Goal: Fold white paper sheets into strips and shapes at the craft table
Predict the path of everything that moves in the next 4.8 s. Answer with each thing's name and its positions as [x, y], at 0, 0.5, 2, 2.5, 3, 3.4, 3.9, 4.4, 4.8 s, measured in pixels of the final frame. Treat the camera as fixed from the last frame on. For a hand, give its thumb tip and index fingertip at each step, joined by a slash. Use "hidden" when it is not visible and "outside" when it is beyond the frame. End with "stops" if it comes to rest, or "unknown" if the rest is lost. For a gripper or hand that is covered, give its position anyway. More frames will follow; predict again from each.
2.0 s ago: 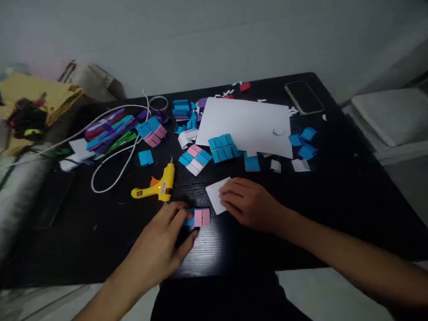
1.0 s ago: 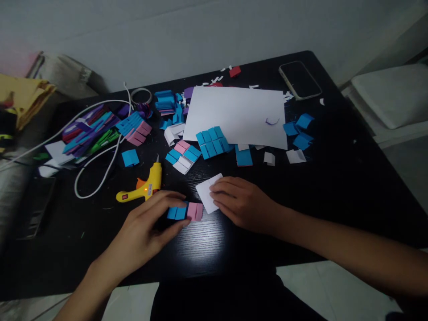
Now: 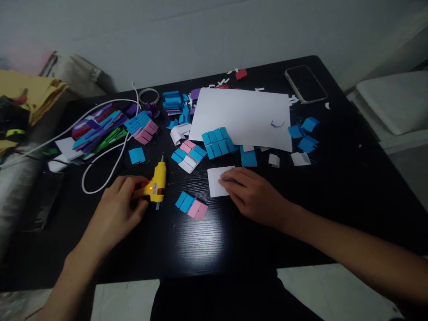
yellow hot glue gun: [156, 185] [142, 208] [177, 198] [173, 200] [140, 185] [148, 183] [146, 186] stops
blue and pink paper strip: [192, 206] [192, 206] [192, 206] [192, 206] [192, 206] [192, 206] [192, 210] [196, 205] [208, 190]
left hand: [145, 197]/[150, 182] [155, 213]/[153, 209] [184, 208]/[174, 212] [175, 209]/[176, 208] [137, 198]/[137, 185] [155, 203]/[156, 189] [195, 212]/[181, 201] [191, 206]/[188, 205] [208, 198]/[202, 190]
right hand: [230, 188]/[217, 184] [228, 189]/[217, 189] [229, 188]/[216, 188] [229, 188]/[215, 189] [228, 188]/[215, 190] [228, 191]/[216, 193] stops

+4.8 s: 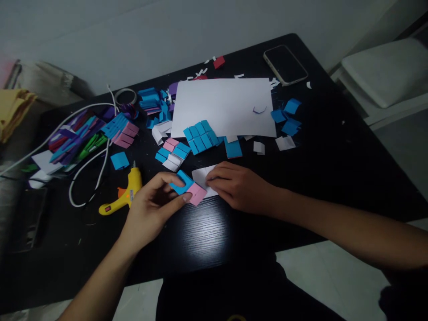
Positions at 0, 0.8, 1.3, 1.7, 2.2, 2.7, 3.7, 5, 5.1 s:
small folded white paper: [204, 178] [211, 173] stops
blue and pink paper strip: [189, 187] [203, 183] stops
left hand: [192, 195]/[185, 188] [201, 189]/[199, 180] [197, 189]/[203, 176] [200, 199]/[206, 180] [200, 198]/[208, 180] [200, 198]/[212, 181] [200, 199]/[212, 182] stops

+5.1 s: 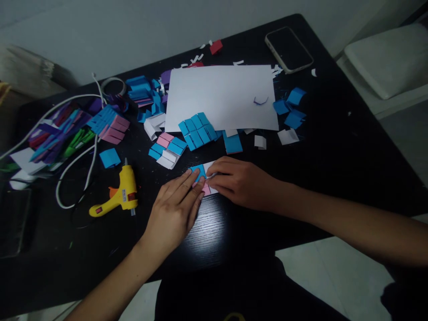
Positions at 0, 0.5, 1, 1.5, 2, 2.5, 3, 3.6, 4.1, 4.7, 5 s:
small folded white paper: [209, 170] [210, 170] [211, 174] [214, 177] [213, 188] [211, 193] [211, 196] [212, 184] [211, 187] [206, 182] [204, 196]
blue and pink paper strip: [201, 179] [201, 180] [199, 180] [199, 182] [196, 194] [195, 200] [196, 203] [197, 199] [196, 199] [189, 197] [188, 202]
left hand: [201, 196]/[207, 181] [200, 195]/[202, 183] [199, 195]/[200, 181] [182, 189]/[185, 180] [191, 199]/[192, 195] [191, 204]/[192, 199] [191, 207]/[192, 201] [192, 203]/[190, 196] [187, 201]/[188, 195] [180, 199]/[182, 197] [178, 194]/[173, 177]
right hand: [212, 183]/[209, 187] [213, 184]/[205, 186] [204, 178]/[201, 161] [204, 180]/[205, 170] [199, 200]/[199, 192] [196, 207]/[195, 199] [198, 208]/[193, 202] [199, 197]/[195, 181] [199, 199]/[194, 186] [194, 197]/[193, 183] [193, 195]/[195, 178]

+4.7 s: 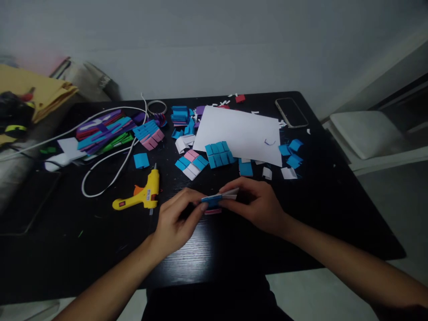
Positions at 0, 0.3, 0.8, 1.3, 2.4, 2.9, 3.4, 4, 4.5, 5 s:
yellow hot glue gun: [148, 193] [148, 193] [151, 185] [150, 191] [164, 189] [158, 192] [165, 205] [166, 205] [164, 199] [162, 196]
small folded white paper: [229, 194] [220, 207] [207, 209] [207, 210] [207, 203] [204, 199] [206, 198] stops
blue and pink paper strip: [212, 204] [205, 210] [192, 213] [193, 213] [200, 221] [205, 214] [204, 218] stops
left hand: [204, 205]/[208, 203] [200, 201]/[196, 187] [155, 186]/[153, 194] [132, 205]/[144, 186] [172, 198]/[166, 200] [163, 203]/[162, 200] [171, 212]/[160, 217] [173, 215]/[161, 220] [169, 209]/[162, 211] [169, 205]/[161, 207]
right hand: [219, 204]/[220, 193] [213, 205]/[215, 190] [215, 201]/[212, 193] [221, 214]/[206, 214] [205, 242]/[200, 212] [217, 227]/[203, 219] [221, 222]/[203, 212] stops

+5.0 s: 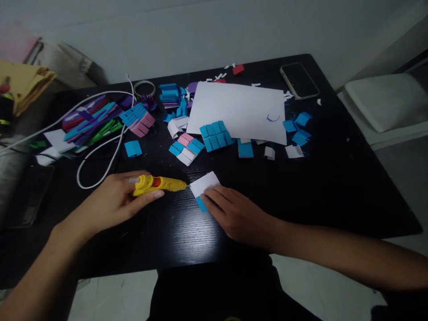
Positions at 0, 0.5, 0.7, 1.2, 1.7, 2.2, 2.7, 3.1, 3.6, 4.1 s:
yellow hot glue gun: [157, 184] [166, 180] [177, 179] [183, 177] [184, 176] [178, 171] [152, 172] [147, 170] stops
left hand: [162, 192]/[156, 195] [169, 190]/[165, 189] [182, 189]/[177, 189] [187, 186]/[182, 187] [188, 185]/[180, 188] [182, 180]/[170, 186] [159, 181]/[157, 177] [141, 181]/[146, 168] [136, 134]/[131, 132] [135, 127]/[131, 132]

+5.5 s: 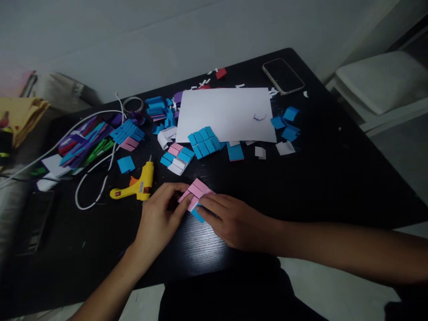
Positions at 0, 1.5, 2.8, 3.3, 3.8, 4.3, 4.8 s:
pink paper strip: [195, 192] [193, 192] [202, 194] [203, 194] [202, 194] [202, 194] [193, 196]
left hand: [191, 195]/[191, 190] [194, 196]/[192, 187] [195, 206]/[208, 192] [195, 207]/[208, 194] [194, 207]/[206, 195] [195, 205]/[205, 195] [191, 200]/[192, 192]
right hand: [211, 220]/[195, 209] [211, 220]/[199, 208] [213, 210]/[209, 205] [216, 210]/[211, 207] [216, 210]/[212, 210] [215, 211]/[212, 209] [209, 206]/[201, 196]

